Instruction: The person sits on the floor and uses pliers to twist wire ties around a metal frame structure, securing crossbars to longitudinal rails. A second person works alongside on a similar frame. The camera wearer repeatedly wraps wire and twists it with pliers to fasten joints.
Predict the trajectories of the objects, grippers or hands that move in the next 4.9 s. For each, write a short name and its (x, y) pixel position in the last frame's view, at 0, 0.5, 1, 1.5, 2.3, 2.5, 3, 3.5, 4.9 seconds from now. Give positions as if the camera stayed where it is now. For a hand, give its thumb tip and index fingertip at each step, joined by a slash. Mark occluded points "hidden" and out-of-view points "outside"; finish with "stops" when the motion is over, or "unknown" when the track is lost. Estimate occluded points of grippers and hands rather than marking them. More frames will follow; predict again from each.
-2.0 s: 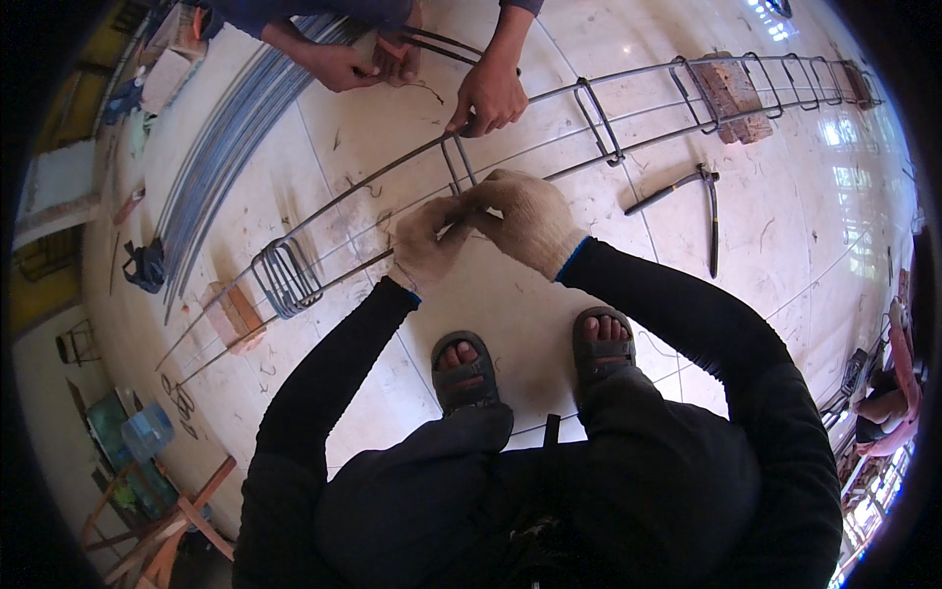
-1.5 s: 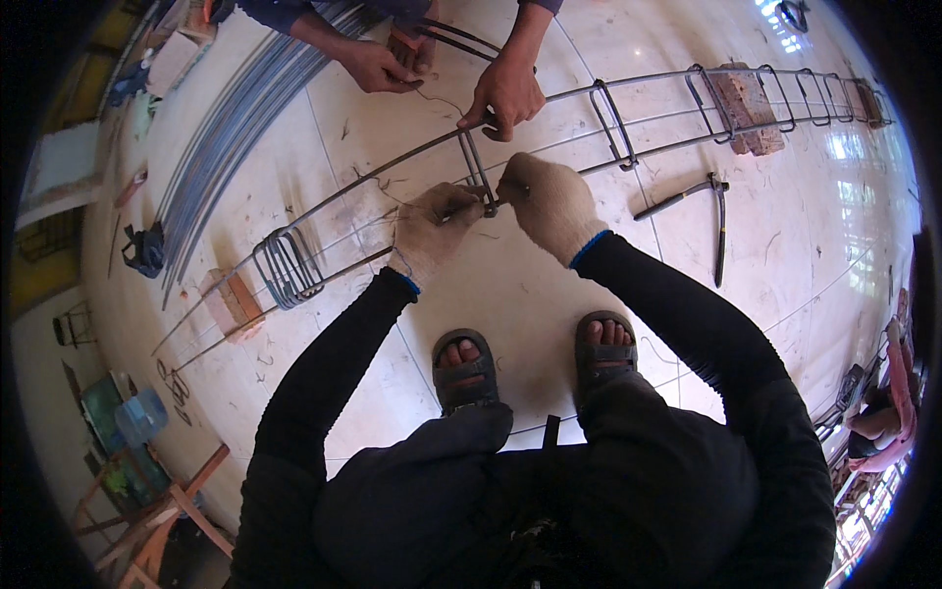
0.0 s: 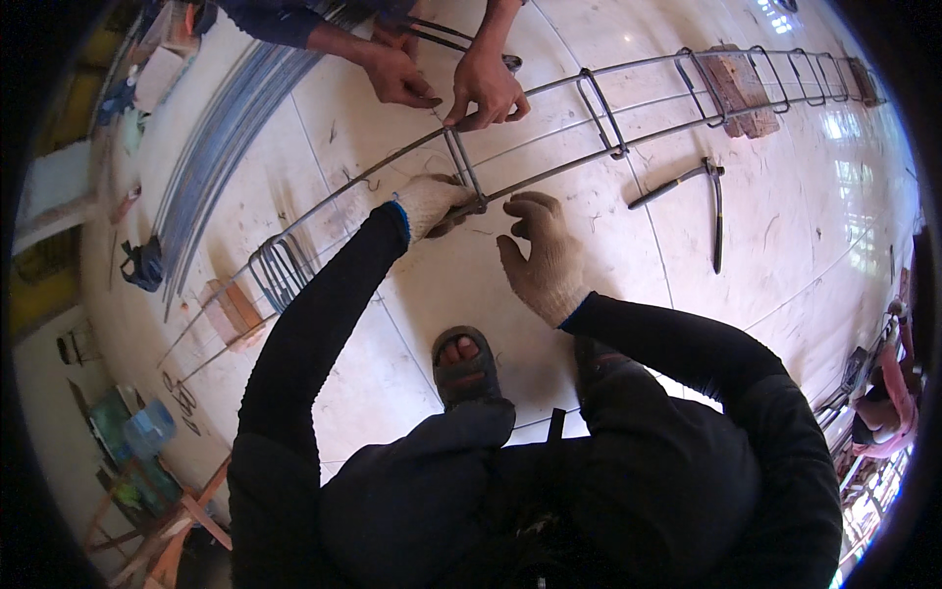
thin tie wire: (471, 211) (461, 221) (464, 219) (474, 229) (482, 221) (484, 222) (489, 227) (483, 231) (478, 245)
left hand: (474, 191)/(478, 201) (460, 223)/(437, 225) (455, 237)/(437, 223) (467, 208)/(452, 195) (469, 209)/(476, 199) (469, 210)/(477, 202) (487, 204)/(468, 219) (477, 218)/(470, 216) (491, 238)/(479, 232)
right hand: (506, 238)/(506, 207) (468, 242)/(468, 226) (459, 219)/(464, 232) (472, 221)/(466, 237) (493, 233)/(487, 234) (496, 219)/(489, 229) (505, 224)/(498, 234) (477, 219)/(478, 203) (474, 221)/(482, 214)

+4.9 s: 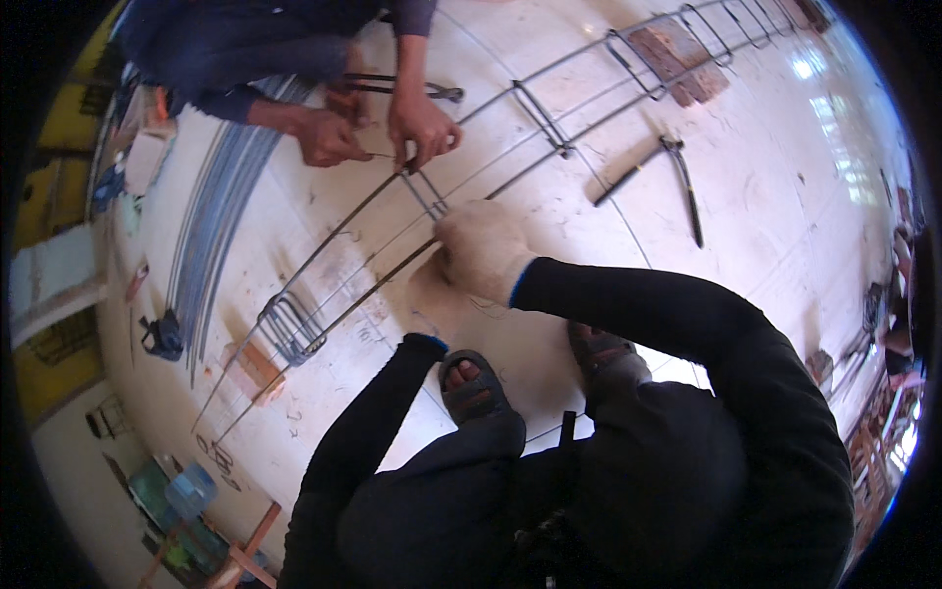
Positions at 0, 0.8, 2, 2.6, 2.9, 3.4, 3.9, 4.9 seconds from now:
black end-cutting pliers: (665, 171) (665, 171) (603, 270) (502, 289) (488, 283) (494, 278) (500, 276) (490, 295)
thin tie wire: (459, 272) (476, 282) (499, 278) (463, 266) (467, 270) (474, 267) (479, 274) (492, 247)
left hand: (469, 264)/(459, 260) (471, 262)/(453, 258) (458, 261)/(480, 267) (460, 272)/(483, 281) (469, 273)/(490, 287) (477, 277)/(486, 291) (480, 275)/(485, 292) (475, 242)/(501, 247)
right hand: (449, 251)/(456, 243) (480, 264)/(502, 262) (611, 271)/(596, 261) (522, 320)/(502, 285) (505, 312)/(488, 278) (513, 307)/(497, 284) (517, 296)/(503, 282) (503, 289)/(484, 322)

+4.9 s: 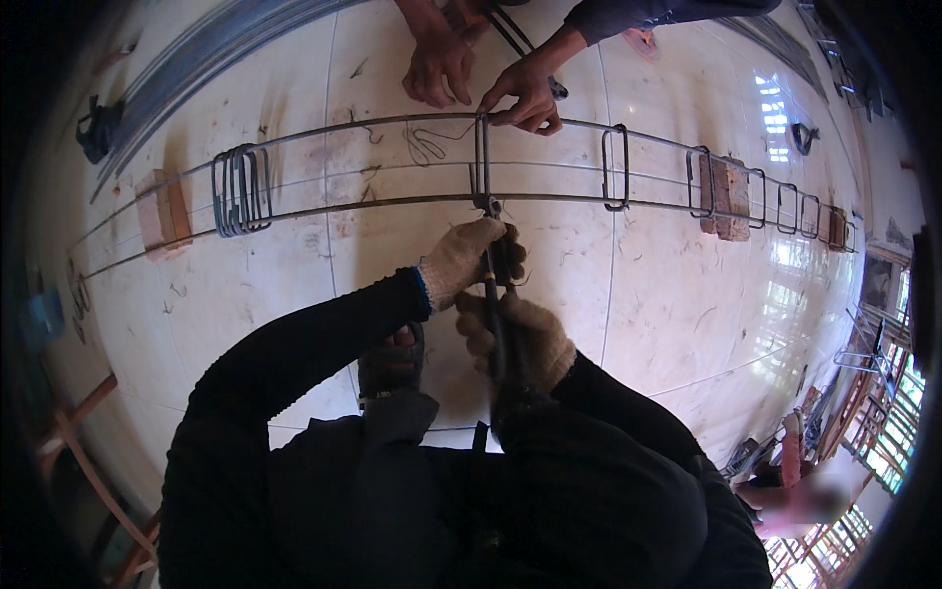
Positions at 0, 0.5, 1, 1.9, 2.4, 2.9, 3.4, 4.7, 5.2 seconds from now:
black end-cutting pliers: (499, 280) (499, 276) (485, 288) (485, 283) (476, 277) (490, 278) (479, 277) stops
thin tie wire: (508, 236) (505, 245) (490, 241) hidden hidden hidden hidden hidden hidden
left hand: (499, 221)/(513, 241) (530, 259)/(517, 277) (508, 263)/(503, 280) (500, 242)/(496, 257) (493, 211)/(494, 246) (504, 237)/(498, 271) (489, 234)/(484, 248) (500, 234)/(490, 250) (493, 216)/(508, 237)
right hand: (517, 283)/(471, 301) (476, 305)/(480, 326) (550, 315)/(521, 321) (489, 316)/(451, 327) (459, 349)/(449, 340) (453, 337)/(451, 341) (476, 290)/(439, 295) (459, 348)/(448, 318) (445, 336)/(427, 318)

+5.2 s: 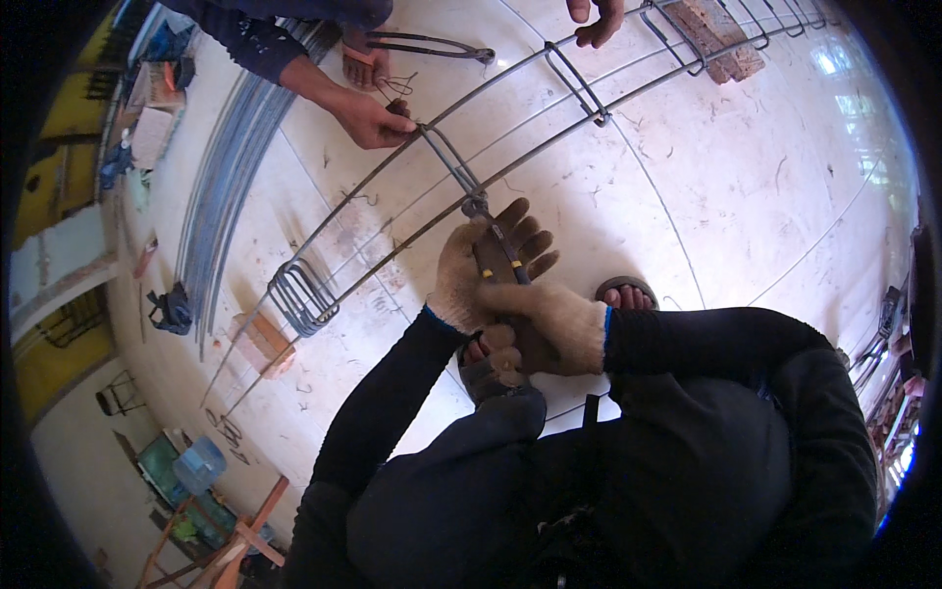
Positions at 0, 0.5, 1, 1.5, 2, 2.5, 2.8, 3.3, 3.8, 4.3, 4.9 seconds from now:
black end-cutting pliers: (502, 271) (502, 275) (516, 275) (481, 286) (487, 283) (502, 274) (508, 275) (516, 271) (518, 270) (522, 266) (541, 282)
left hand: (483, 209)/(511, 216) (498, 245)/(536, 234) (508, 245)/(529, 252) (485, 256)/(510, 272) (489, 242)/(506, 263) (499, 232)/(519, 251) (505, 239)/(517, 254) (517, 251)/(528, 239) (514, 256)/(528, 240) (511, 244)/(524, 230) (526, 262)/(543, 266)
right hand: (496, 337)/(477, 327) (506, 323)/(484, 326) (512, 319)/(513, 322) (500, 361)/(470, 350) (482, 334)/(465, 336) (478, 312)/(469, 320) (498, 330)/(491, 336) (526, 337)/(507, 329) (509, 317)/(508, 318) (511, 317)/(518, 319) (537, 337)/(528, 336)

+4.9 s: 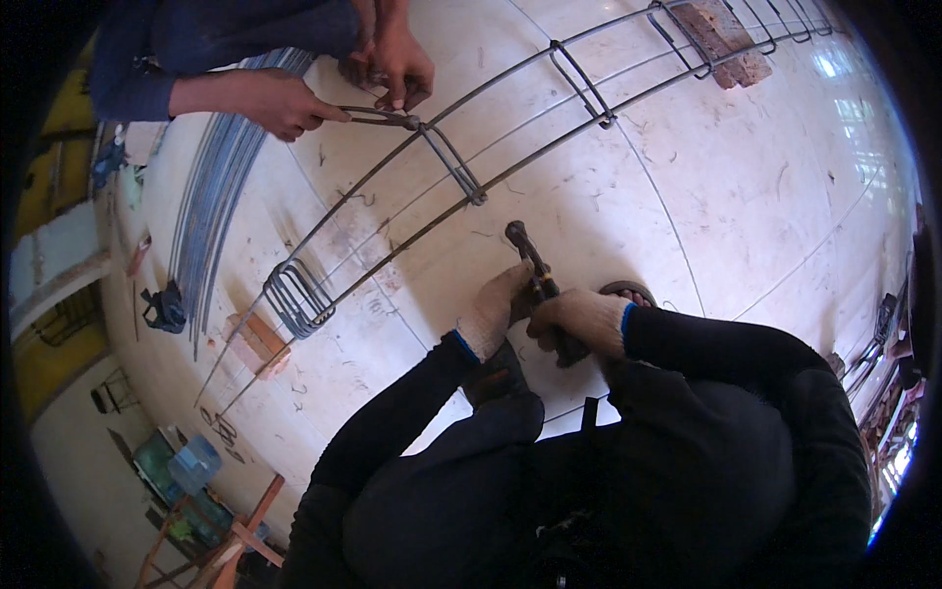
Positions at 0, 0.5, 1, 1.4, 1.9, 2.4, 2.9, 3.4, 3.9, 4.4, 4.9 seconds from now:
black end-cutting pliers: (545, 286) (544, 291) (545, 287) (542, 283) (522, 300) (526, 306) (537, 276) (561, 257) (623, 206) (614, 210) (614, 210)
thin tie wire: hidden (511, 264) (508, 247) (505, 247) (487, 247) (485, 242) (500, 255) (514, 268) (528, 281) (541, 282) (540, 284)
left hand: (529, 265)/(546, 268) (517, 268)/(528, 276) (523, 266)/(525, 267) (512, 269)/(520, 273) (503, 291)/(503, 297) (515, 286)/(514, 276) (516, 281)/(519, 275) (508, 312)/(503, 305) (510, 293)/(505, 279) (531, 303)/(524, 281) (528, 296)/(525, 269)
right hand: (539, 340)/(530, 339) (570, 337)/(534, 320) (573, 345)/(537, 303) (577, 342)/(537, 314) (574, 328)/(557, 330) (545, 304)/(566, 330) (557, 285)/(569, 315) (591, 266)/(608, 288) (633, 232)/(645, 232) (560, 235)/(548, 233) (559, 249)/(552, 256)

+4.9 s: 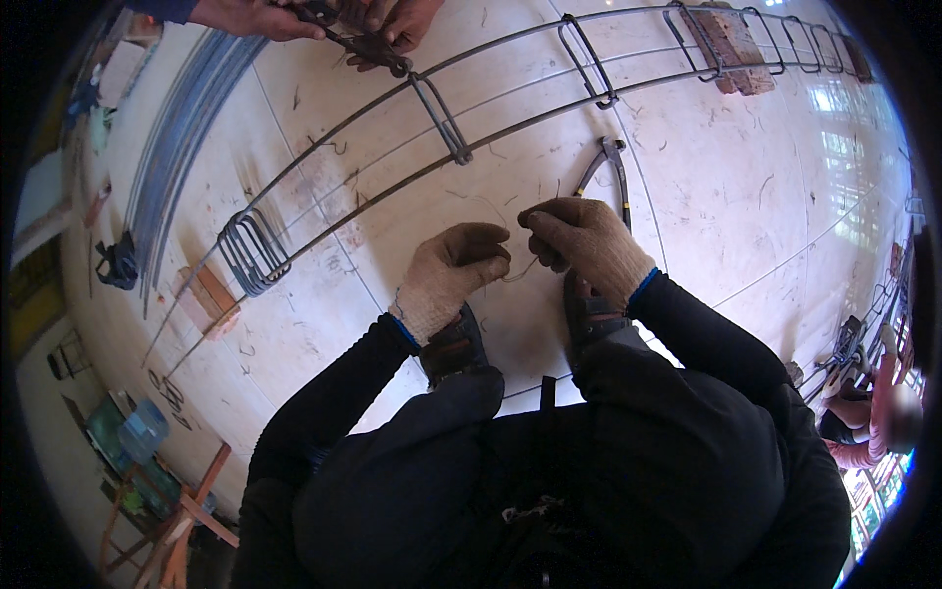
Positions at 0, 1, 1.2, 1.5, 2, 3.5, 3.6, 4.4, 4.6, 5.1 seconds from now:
thin tie wire: (515, 253) (523, 265) (525, 259) (521, 248) (516, 256) (526, 286) (527, 286) (520, 235) (515, 224) (521, 264)
left hand: (501, 264)/(499, 236) (518, 269)/(522, 252) (517, 253)/(521, 243) (510, 229)/(511, 226) (511, 229)/(511, 224) (525, 262)/(528, 258) (522, 259)/(528, 257) (507, 240)/(508, 243) (496, 232)/(508, 250) (506, 265)/(507, 249)
right hand: (540, 218)/(530, 226) (533, 218)/(523, 217) (524, 224)/(513, 223) (530, 226)/(511, 195) (533, 238)/(512, 187) (520, 243)/(518, 233) (521, 240)/(519, 232) (544, 235)/(538, 219) (542, 234)/(535, 213) (534, 289)/(526, 288)

